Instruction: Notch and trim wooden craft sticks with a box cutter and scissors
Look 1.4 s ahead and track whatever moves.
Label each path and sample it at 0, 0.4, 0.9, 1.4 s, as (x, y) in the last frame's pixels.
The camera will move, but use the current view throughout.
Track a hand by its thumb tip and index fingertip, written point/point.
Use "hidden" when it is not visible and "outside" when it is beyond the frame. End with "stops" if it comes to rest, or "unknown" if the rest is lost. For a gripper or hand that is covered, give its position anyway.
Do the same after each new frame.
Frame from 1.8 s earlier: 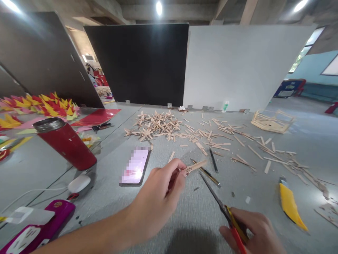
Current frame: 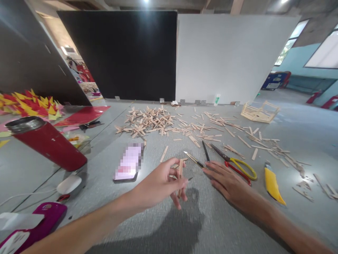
wooden craft stick: (181, 175) (187, 174) (187, 166) (191, 165)
thin black and gold pen-like tool: (197, 162) (205, 170) (206, 183) (206, 183)
left hand: (191, 179)/(186, 173) (196, 190)/(192, 184) (187, 176)/(188, 180) (187, 169)/(186, 182)
right hand: (212, 179)/(202, 172) (215, 175)/(210, 173) (230, 163)/(227, 167) (231, 168)/(235, 167)

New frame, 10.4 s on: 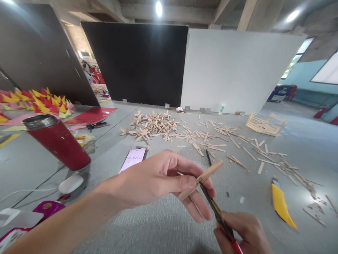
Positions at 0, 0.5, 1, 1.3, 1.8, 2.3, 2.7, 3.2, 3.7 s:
red and yellow handled scissors: hidden (221, 219) (220, 223) (220, 216) (221, 216) (226, 220) (233, 225) (225, 204) (222, 211)
wooden craft stick: (201, 179) (197, 178) (196, 186) (197, 177) (197, 172) (202, 181) (213, 197) (196, 154) (197, 161)
left hand: (201, 186)/(216, 201) (211, 173)/(209, 188) (214, 171)/(209, 202) (205, 167)/(205, 186) (198, 174)/(196, 188) (211, 182)/(205, 199) (221, 195)/(218, 210) (193, 160)/(196, 166) (196, 164)/(196, 170)

